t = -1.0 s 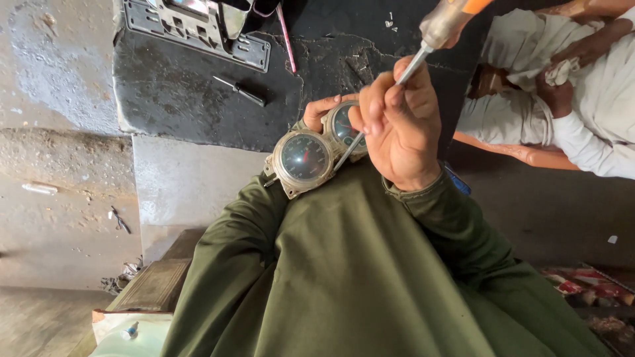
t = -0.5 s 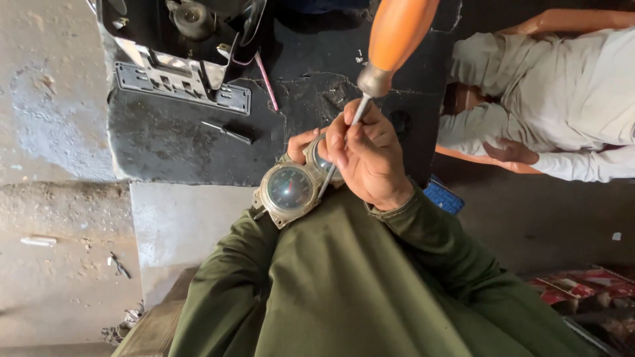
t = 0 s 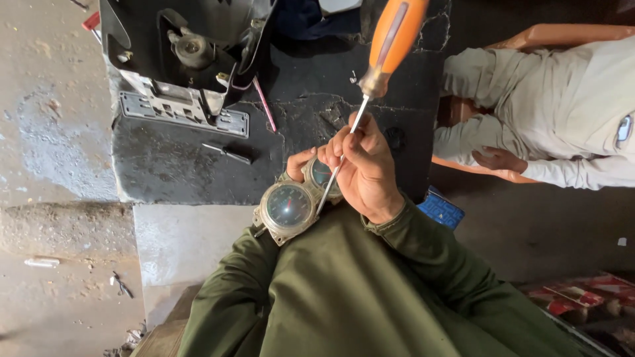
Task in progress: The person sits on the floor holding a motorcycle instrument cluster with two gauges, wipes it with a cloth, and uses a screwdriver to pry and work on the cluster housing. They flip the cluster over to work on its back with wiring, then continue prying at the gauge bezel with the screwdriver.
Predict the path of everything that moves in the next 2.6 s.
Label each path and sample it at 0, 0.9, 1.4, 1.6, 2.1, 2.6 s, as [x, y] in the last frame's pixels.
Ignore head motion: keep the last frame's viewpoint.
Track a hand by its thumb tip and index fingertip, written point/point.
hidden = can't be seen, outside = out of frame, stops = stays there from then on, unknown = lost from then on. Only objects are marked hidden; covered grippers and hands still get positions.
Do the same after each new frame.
orange-handled screwdriver: [365, 101] [421, 111] [386, 116] [387, 114] [366, 129] [390, 141]
left hand: [312, 147]/[324, 157] [310, 151]/[333, 148] [312, 150]/[337, 149] [313, 149]/[338, 148] [314, 151]/[341, 153] [313, 151]/[335, 150]
right hand: [348, 140]/[347, 126] [415, 133]/[379, 134] [378, 138]/[345, 142] [379, 137]/[346, 141] [332, 162]/[335, 124] [358, 156]/[360, 126]

